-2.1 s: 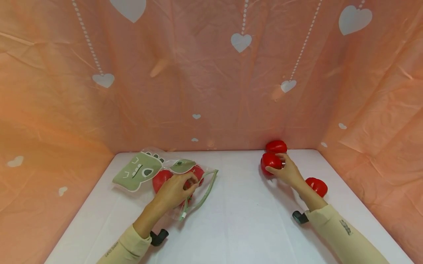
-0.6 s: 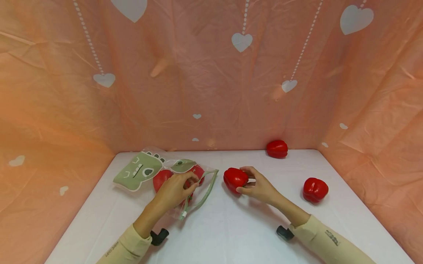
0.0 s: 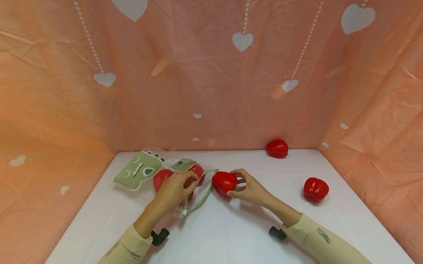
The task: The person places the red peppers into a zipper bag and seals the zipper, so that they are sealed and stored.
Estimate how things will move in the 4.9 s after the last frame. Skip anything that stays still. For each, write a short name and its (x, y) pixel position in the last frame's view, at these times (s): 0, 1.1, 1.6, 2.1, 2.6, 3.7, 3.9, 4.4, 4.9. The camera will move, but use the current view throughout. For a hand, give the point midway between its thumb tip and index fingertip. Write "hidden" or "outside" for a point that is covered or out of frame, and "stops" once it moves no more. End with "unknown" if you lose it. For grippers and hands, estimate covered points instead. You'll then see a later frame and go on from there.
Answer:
red bell pepper: (225, 183) (214, 183) (212, 183) (209, 182) (206, 180) (202, 179) stops
right hand: (227, 183) (218, 183) (216, 182) (213, 180) (211, 179) (206, 180) stops

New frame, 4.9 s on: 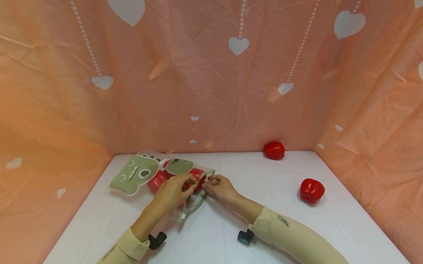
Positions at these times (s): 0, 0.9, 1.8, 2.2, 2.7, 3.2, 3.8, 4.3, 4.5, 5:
right hand: (203, 183) (214, 183) (232, 184) (240, 186) (253, 188) (266, 188) (284, 187) (295, 189) (298, 190) (302, 191)

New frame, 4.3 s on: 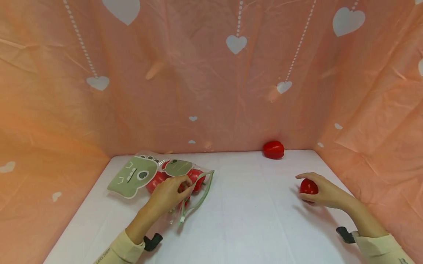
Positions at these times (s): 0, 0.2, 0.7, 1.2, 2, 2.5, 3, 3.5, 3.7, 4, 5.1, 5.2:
red bell pepper: (311, 189) (311, 190) (311, 191) (309, 191) (300, 191) (288, 187) (273, 182) (257, 184) (249, 185) (239, 188) (209, 196) (207, 196)
right hand: (295, 189) (298, 190) (302, 191) (307, 192) (304, 192) (292, 190) (276, 184) (261, 185) (253, 187) (243, 189) (212, 198) (210, 198)

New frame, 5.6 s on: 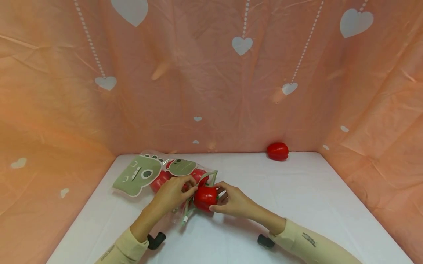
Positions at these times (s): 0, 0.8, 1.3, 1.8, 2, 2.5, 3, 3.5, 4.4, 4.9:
red bell pepper: (206, 198) (202, 199) (202, 199) (201, 199) (200, 199) (197, 199) (194, 198) (193, 198) (192, 199) (189, 199)
right hand: (209, 199) (207, 198) (207, 198) (206, 200) (205, 200) (201, 199) (200, 197) (199, 196) (197, 197) (196, 198)

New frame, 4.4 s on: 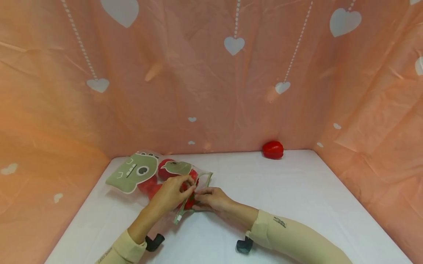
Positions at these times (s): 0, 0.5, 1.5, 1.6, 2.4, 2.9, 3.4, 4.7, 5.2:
right hand: (192, 197) (191, 197) (224, 182) (227, 181) (255, 161) (266, 152) (271, 147) (274, 151) (269, 153)

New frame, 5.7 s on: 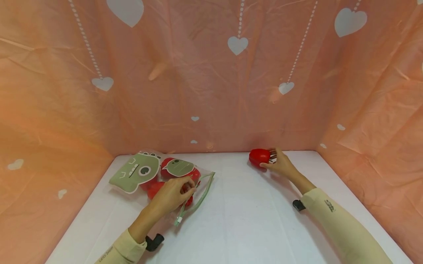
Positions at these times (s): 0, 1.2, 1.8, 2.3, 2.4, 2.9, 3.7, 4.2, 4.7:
red bell pepper: (260, 158) (236, 172) (224, 182) (216, 187) (215, 187) (210, 187) (209, 188) (207, 186) (205, 183)
right hand: (262, 157) (239, 172) (227, 182) (218, 185) (217, 186) (213, 186) (213, 187) (212, 187) (210, 185)

